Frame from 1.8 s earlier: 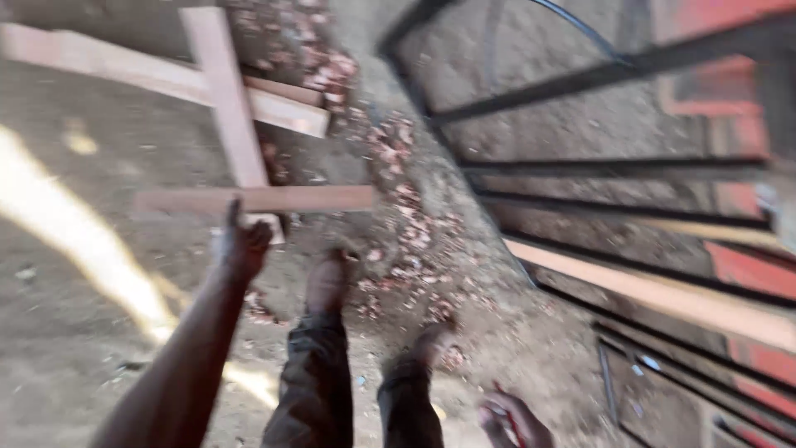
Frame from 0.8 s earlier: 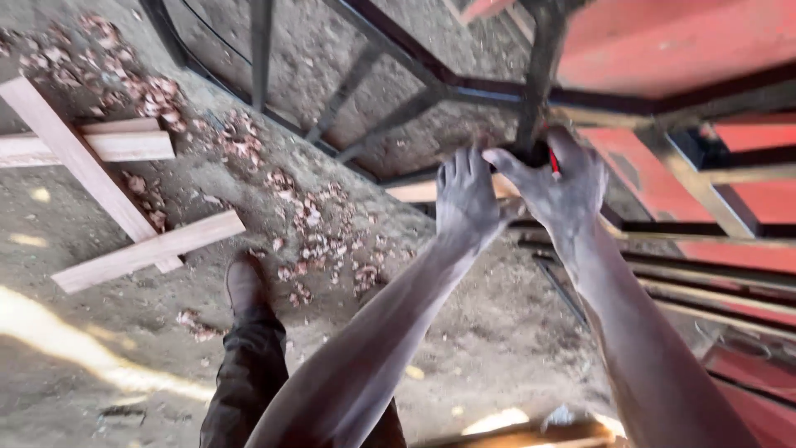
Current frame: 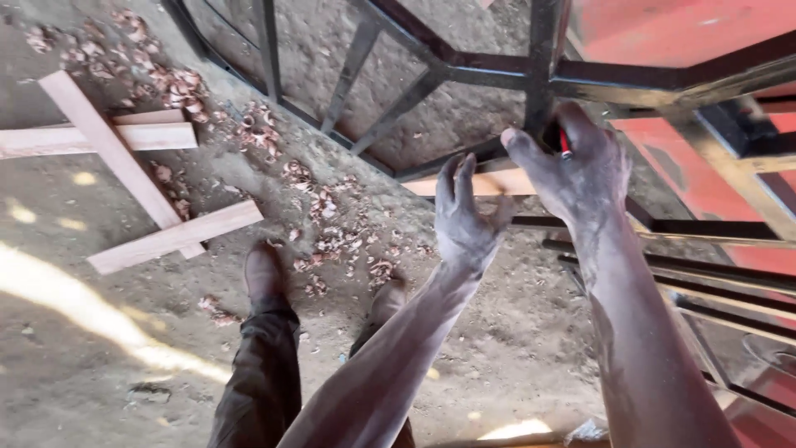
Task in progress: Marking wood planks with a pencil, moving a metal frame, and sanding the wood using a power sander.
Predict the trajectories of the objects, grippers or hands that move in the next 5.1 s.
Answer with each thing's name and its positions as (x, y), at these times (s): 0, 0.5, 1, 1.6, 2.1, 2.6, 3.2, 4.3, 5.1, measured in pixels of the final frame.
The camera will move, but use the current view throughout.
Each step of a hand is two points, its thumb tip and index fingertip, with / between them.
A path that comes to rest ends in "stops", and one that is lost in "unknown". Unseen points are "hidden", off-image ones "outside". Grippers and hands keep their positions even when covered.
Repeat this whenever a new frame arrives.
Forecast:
thin wooden plank: (488, 182) (480, 210) (437, 245) (436, 275) (412, 278) (418, 278) (421, 282) (431, 283) (377, 356)
red pencil: (563, 142) (599, 204) (484, 290) (585, 350) (480, 334) (440, 322) (462, 329) (471, 325) (556, 244)
left hand: (499, 189)/(470, 157) (485, 208)/(458, 198) (413, 253)/(403, 240) (390, 228)/(403, 238) (381, 256)/(399, 262) (391, 263)/(407, 267) (401, 269)/(412, 273) (411, 267)/(418, 273) (360, 337)/(370, 342)
right hand: (514, 133)/(538, 142) (535, 165)/(583, 161) (442, 277)/(464, 273) (530, 345)/(533, 328) (468, 303)/(458, 276) (418, 296)/(423, 294) (434, 304)/(441, 303) (440, 299)/(448, 301) (540, 219)/(550, 213)

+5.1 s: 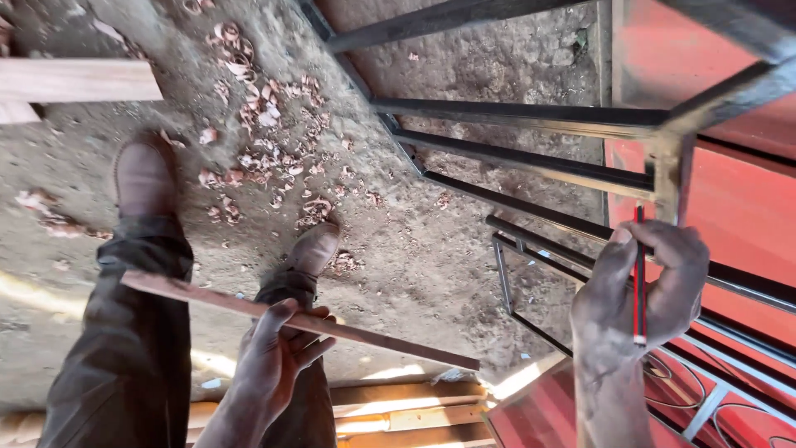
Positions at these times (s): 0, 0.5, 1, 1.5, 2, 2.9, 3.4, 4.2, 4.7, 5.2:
thin wooden plank: (305, 321) (301, 326) (299, 330) (301, 329) (301, 330) (299, 326) (296, 324) (122, 230) outside outside
short wooden plank: (62, 81) (62, 81) (62, 81) (62, 81) (62, 81) (62, 81) (62, 81) (62, 81) (62, 81) (33, 49)
red pencil: (639, 274) (611, 224) (619, 216) (622, 222) (624, 216) (628, 212) (629, 212) (255, 257) (78, 76) (14, 19)
left hand: (296, 302)/(307, 308) (292, 308)/(306, 318) (292, 312)/(303, 321) (293, 311)/(301, 319) (294, 311)/(303, 318) (293, 309)/(301, 317) (290, 307)/(304, 316) (73, 193)/(109, 214) outside outside
right hand: (634, 238)/(636, 231) (605, 198)/(617, 187) (619, 187)/(630, 179) (619, 195)/(627, 186) (628, 189)/(633, 178) (627, 188)/(637, 171) (631, 186)/(635, 175) (230, 265)/(239, 234) (67, 87)/(60, 52) outside

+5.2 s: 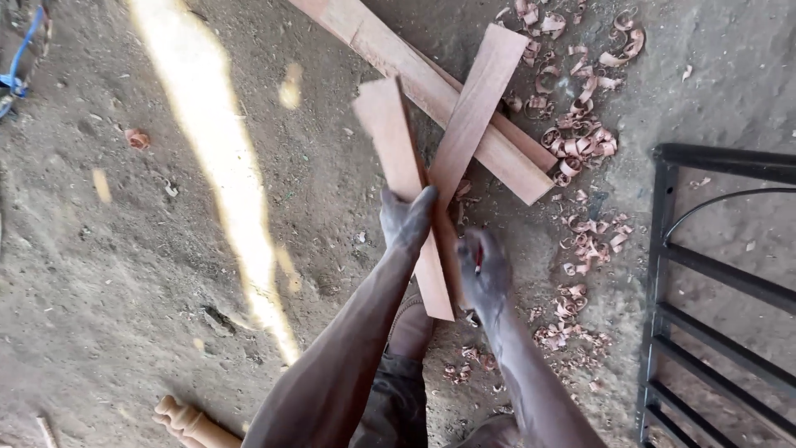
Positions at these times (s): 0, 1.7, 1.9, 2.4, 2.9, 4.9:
stack of wooden planks: (423, 81) outside outside outside hidden hidden
left hand: (435, 194)/(406, 193) outside unknown

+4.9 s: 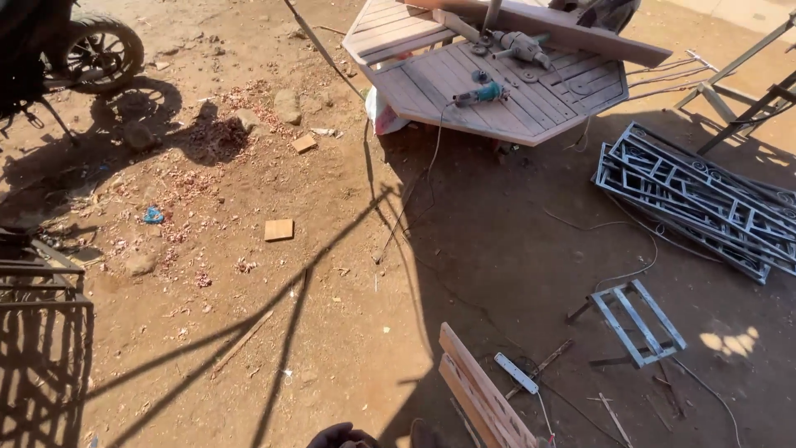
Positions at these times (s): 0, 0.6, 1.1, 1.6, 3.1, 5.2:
stack of wooden planks: hidden hidden (415, 216) (397, 63) stops

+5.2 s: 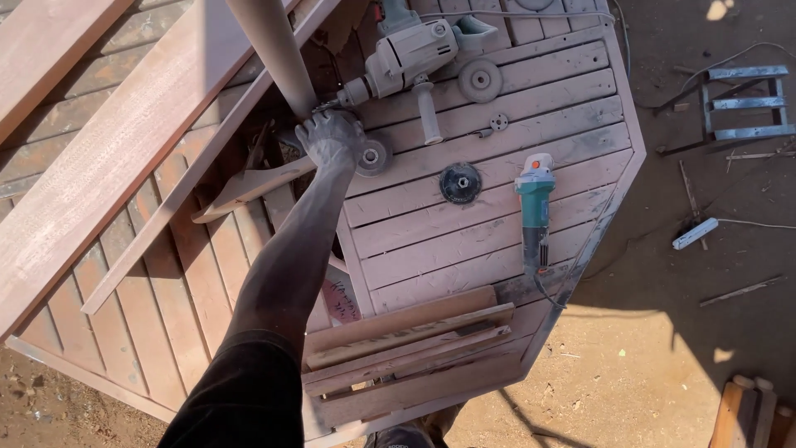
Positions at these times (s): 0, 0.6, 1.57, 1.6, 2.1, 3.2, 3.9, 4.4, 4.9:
teal and white angle grinder: (535, 209) (535, 209) (558, 238) (566, 251) outside outside outside outside outside
round sanding disc: hidden hidden (406, 187) (416, 198) (481, 320) (478, 332) outside outside outside
left hand: (356, 123)/(335, 121) (341, 120)/(336, 127) (401, 181)/(405, 196) (414, 196)/(416, 209) (482, 331)/(466, 327) (490, 359)/(469, 301) outside outside outside

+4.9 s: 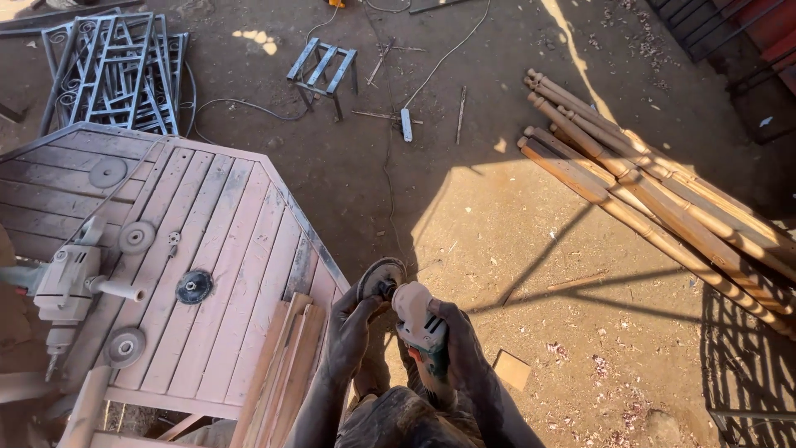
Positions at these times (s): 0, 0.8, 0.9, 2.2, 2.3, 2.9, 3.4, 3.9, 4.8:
teal and white angle grinder: (423, 336) (434, 333) (435, 330) (446, 329) (449, 332) (433, 333) (446, 326) (435, 317) (470, 300)
round sanding disc: (382, 281) (391, 273) (392, 272) (404, 271) (409, 273) (386, 288) (410, 271) (386, 272) (427, 256)
left hand: (377, 298)/(387, 278) (398, 282)/(392, 265) (400, 281)/(391, 265) (389, 285)/(380, 273) (391, 304)/(376, 271) (311, 293)/(363, 278) (401, 314)/(377, 255) (325, 245)/(375, 220) (373, 340)/(365, 312)
right hand: (435, 303)/(410, 325) (444, 289)/(426, 298) (447, 288)/(427, 292) (468, 293)/(439, 282) (476, 291)/(444, 279) (455, 291)/(439, 297) (470, 287)/(446, 278) (455, 289)/(435, 284) (498, 278)/(456, 273)

